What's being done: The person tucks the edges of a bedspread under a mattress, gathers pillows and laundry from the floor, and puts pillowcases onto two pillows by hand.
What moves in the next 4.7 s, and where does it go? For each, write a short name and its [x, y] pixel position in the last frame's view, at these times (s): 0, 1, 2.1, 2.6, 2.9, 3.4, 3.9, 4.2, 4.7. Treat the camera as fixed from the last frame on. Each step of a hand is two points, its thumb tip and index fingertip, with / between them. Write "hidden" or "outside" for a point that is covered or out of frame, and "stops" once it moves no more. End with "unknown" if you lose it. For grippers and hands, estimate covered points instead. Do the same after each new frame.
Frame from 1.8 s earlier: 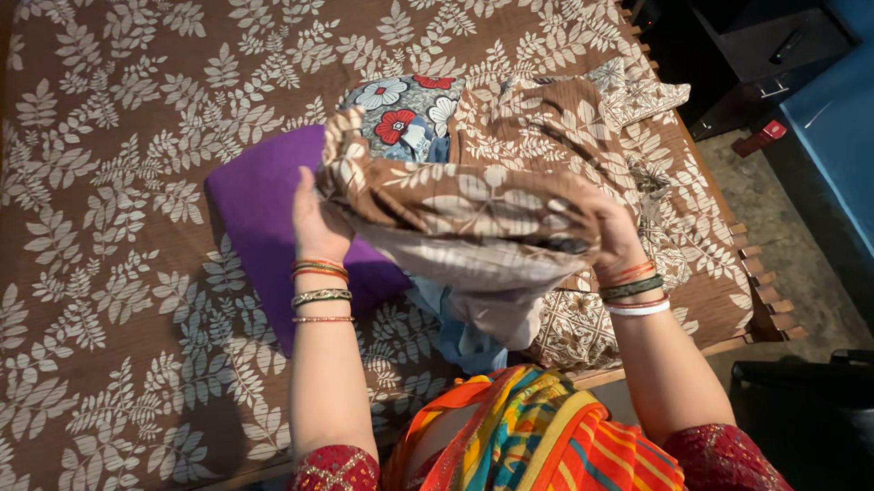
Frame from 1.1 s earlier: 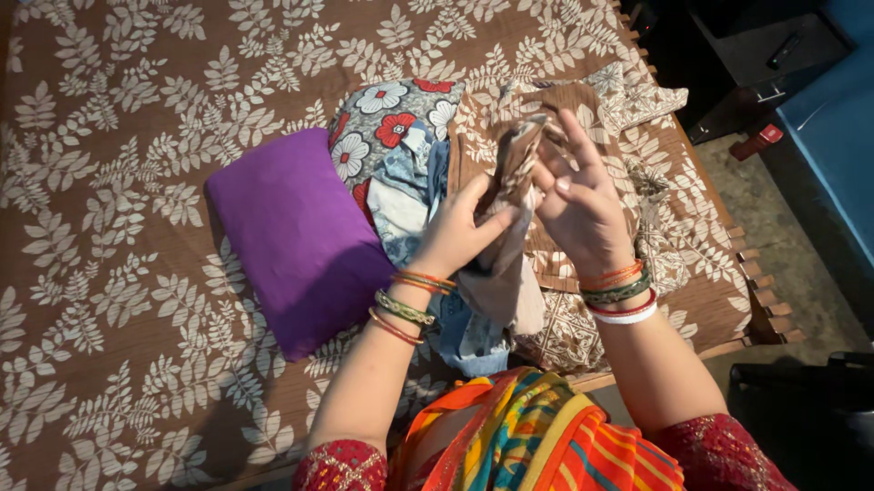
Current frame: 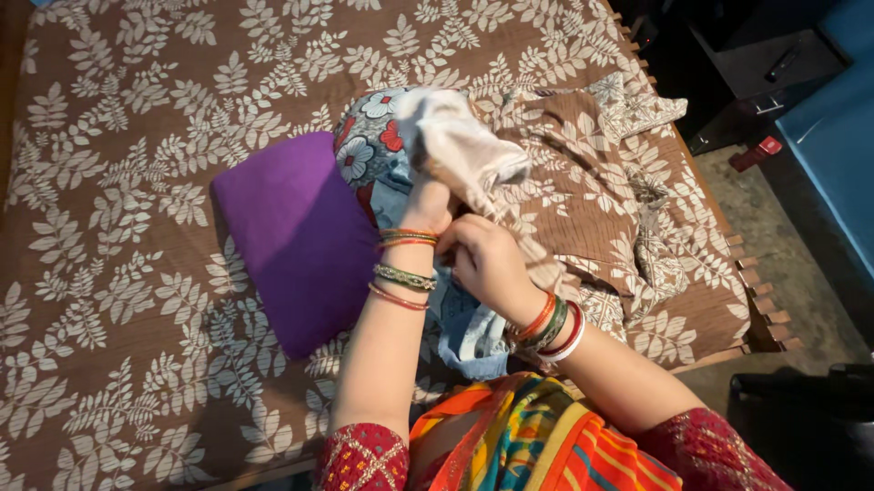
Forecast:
brown leaf-print pillowcase: [471, 164] [563, 249] [485, 214] [521, 233] [527, 243] [521, 232] [488, 235] [501, 235] [500, 225]
left hand: [455, 145]/[478, 150] [570, 359]/[584, 286] [378, 251]/[354, 221] [525, 265]/[513, 251] [500, 244]/[495, 241] [418, 217]/[417, 221] [434, 249]/[431, 242] [444, 266]/[448, 256] [506, 256]/[506, 255]
right hand: [463, 252]/[452, 244] [518, 154]/[515, 145] [649, 117]/[633, 123] [633, 206]/[621, 206] [660, 208]/[651, 210] [655, 217]/[643, 213] [527, 236]/[525, 229] [540, 274]/[539, 270] [553, 273]/[558, 267]

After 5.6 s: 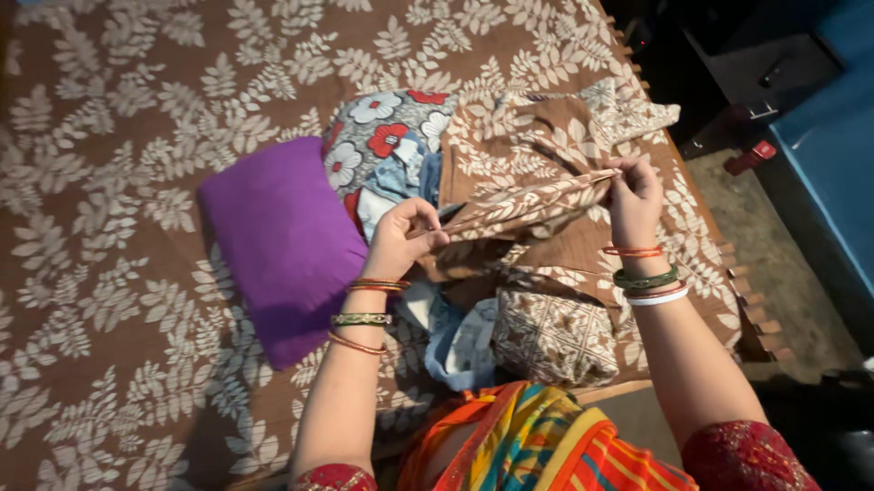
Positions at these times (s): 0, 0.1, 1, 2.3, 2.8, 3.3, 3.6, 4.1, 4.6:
brown leaf-print pillowcase: [512, 218] [510, 224] [480, 237] [415, 221] [330, 243] [365, 203] [350, 204] [375, 197] [448, 195]
left hand: [446, 235]/[436, 227] [439, 232]/[434, 228] [389, 224]/[381, 213] [233, 170]/[242, 164] [201, 171]/[209, 156] [278, 146]/[289, 118] [191, 167]/[196, 131] [181, 176]/[182, 145] [327, 209]/[300, 163]
right hand: [615, 175]/[610, 166] [615, 165]/[613, 159] [579, 189]/[572, 187] [578, 180]/[584, 194] [528, 224]/[532, 216] [403, 260]/[404, 226] [470, 181]/[466, 166] [513, 149]/[516, 142] [609, 59]/[601, 44]

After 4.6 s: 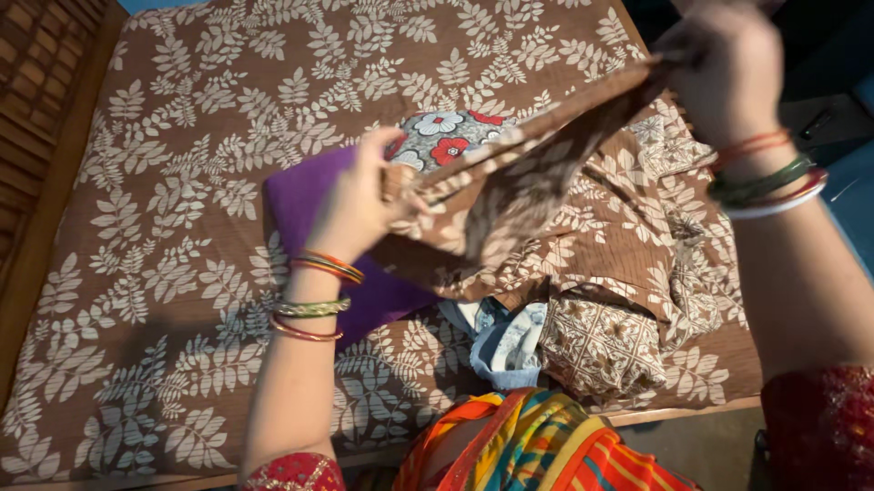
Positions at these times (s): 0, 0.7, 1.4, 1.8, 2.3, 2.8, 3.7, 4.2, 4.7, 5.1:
brown leaf-print pillowcase: [512, 184] [423, 104] [412, 80] [571, 219] [541, 196] [518, 199] [541, 219] [566, 236] [585, 316] [603, 248]
left hand: [407, 183]/[391, 140] [140, 53]/[139, 0] [325, 55]/outside [644, 323]/[644, 294] [450, 259]/[448, 253] [414, 259]/[417, 252] [444, 296]/[447, 283] [492, 272]/[500, 256] [484, 256]/[474, 229] [462, 157]/[462, 145]
right hand: [669, 75]/[663, 61] [743, 14]/[735, 31] [692, 44]/[692, 37] [725, 83]/[746, 61] [551, 276]/[546, 253] [512, 295]/[506, 283] [463, 310]/[468, 274] [505, 312]/[505, 290] [662, 335]/[628, 307] [753, 252]/[758, 266]

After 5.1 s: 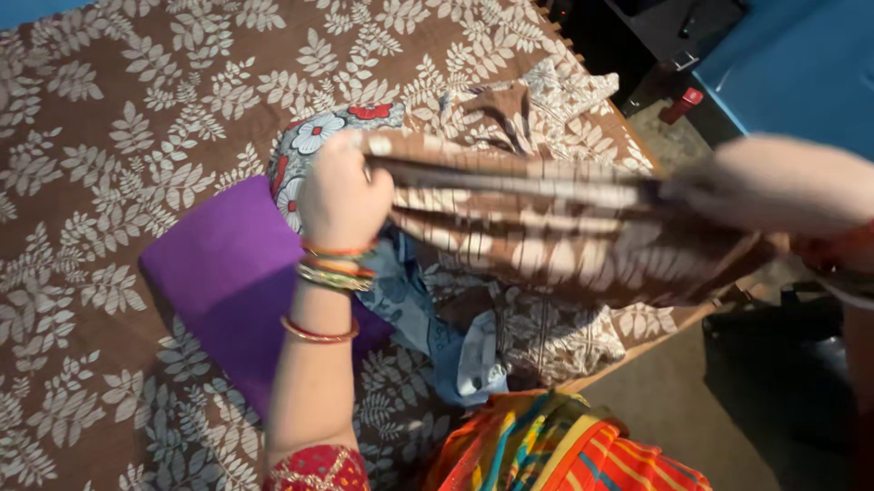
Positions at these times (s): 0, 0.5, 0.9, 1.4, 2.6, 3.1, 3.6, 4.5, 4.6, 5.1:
brown leaf-print pillowcase: [546, 225] [404, 44] [463, 169] [481, 191] [480, 169] [480, 169] [480, 169] [459, 168] stops
purple pillow: [246, 286] [246, 286] [246, 286] [246, 286] [242, 280] [437, 218] [586, 258] [582, 221] [588, 221] [642, 200]
left hand: [373, 171]/[369, 155] [263, 56]/outside [410, 264]/[394, 247] [406, 327]/[406, 311] [277, 356]/[303, 357] [333, 277]/[351, 256] [495, 279]/[494, 269] [464, 241]/[457, 242] [456, 224]/[446, 225] [429, 165]/[436, 102]
right hand: [688, 195]/[694, 203] outside [588, 202]/[590, 189] [585, 252]/[592, 238] [297, 260]/[287, 236] [636, 202]/[640, 175] [692, 220]/[691, 210] [561, 212]/[574, 198] [617, 220]/[633, 198] [720, 202]/[741, 191]

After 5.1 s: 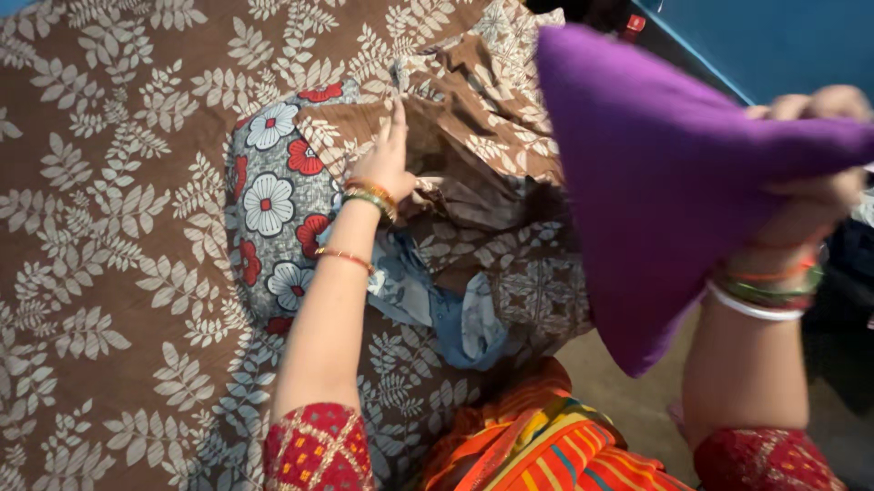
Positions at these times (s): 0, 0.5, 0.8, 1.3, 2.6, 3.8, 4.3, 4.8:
brown leaf-print pillowcase: [444, 177] [429, 184] [423, 182] [417, 156] [447, 162] [411, 166] [419, 134] [438, 123]
purple pillow: [676, 184] [569, 208] [560, 203] [595, 187] [561, 207] [554, 236] [536, 270] [542, 268]
left hand: [403, 177]/[394, 104] [418, 141]/[413, 89] [425, 141]/[428, 81] [381, 166]/[393, 147] [472, 144]/[492, 77] [446, 279]/[430, 242] [457, 207]/[439, 192] [456, 181]/[451, 181]
right hand: [761, 166]/[783, 149] [645, 190]/[650, 161] [628, 189]/[630, 159] [698, 149]/[723, 119] [575, 193]/[595, 162] [454, 261]/[451, 219] [492, 183]/[501, 168] [497, 194]/[512, 186]

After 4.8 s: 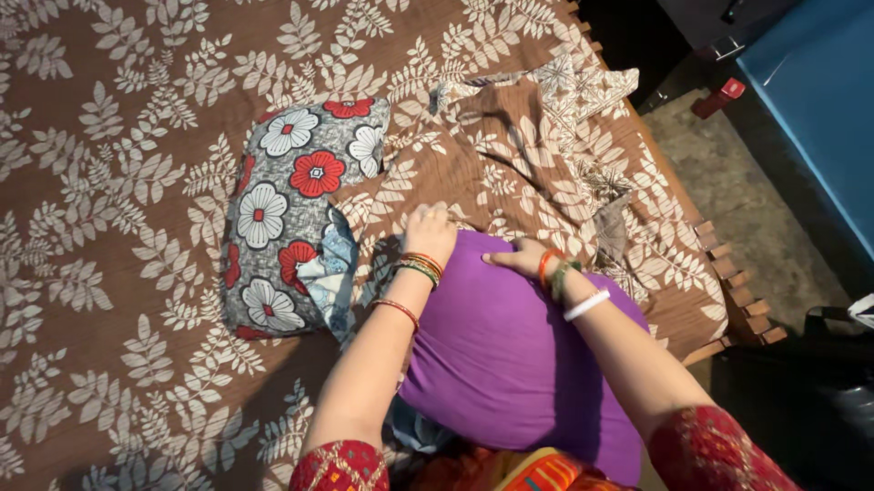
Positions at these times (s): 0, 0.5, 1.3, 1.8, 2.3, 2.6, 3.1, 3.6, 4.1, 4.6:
brown leaf-print pillowcase: [437, 177] [426, 190] [432, 231] [431, 232] [409, 154] [420, 161] [433, 173] [424, 180] [428, 175] [428, 169]
purple pillow: [512, 348] [519, 354] [541, 330] [537, 319] [513, 333] [515, 306] [534, 280] stops
left hand: [450, 230]/[446, 227] [485, 196]/[483, 194] [400, 326]/[391, 321] [407, 324]/[396, 326] [381, 204]/[369, 192] [422, 217]/[410, 206] [437, 217]/[430, 213] [454, 252]/[434, 240] [454, 216]/[435, 207] [447, 203]/[432, 202]
right hand: [488, 257]/[510, 247] [498, 291]/[522, 252] [464, 347]/[482, 329] [454, 351]/[452, 319] [484, 262]/[515, 216] [469, 235]/[502, 208] [432, 273]/[426, 238] [425, 240]/[425, 224] [433, 235]/[432, 226] [420, 246]/[418, 223]

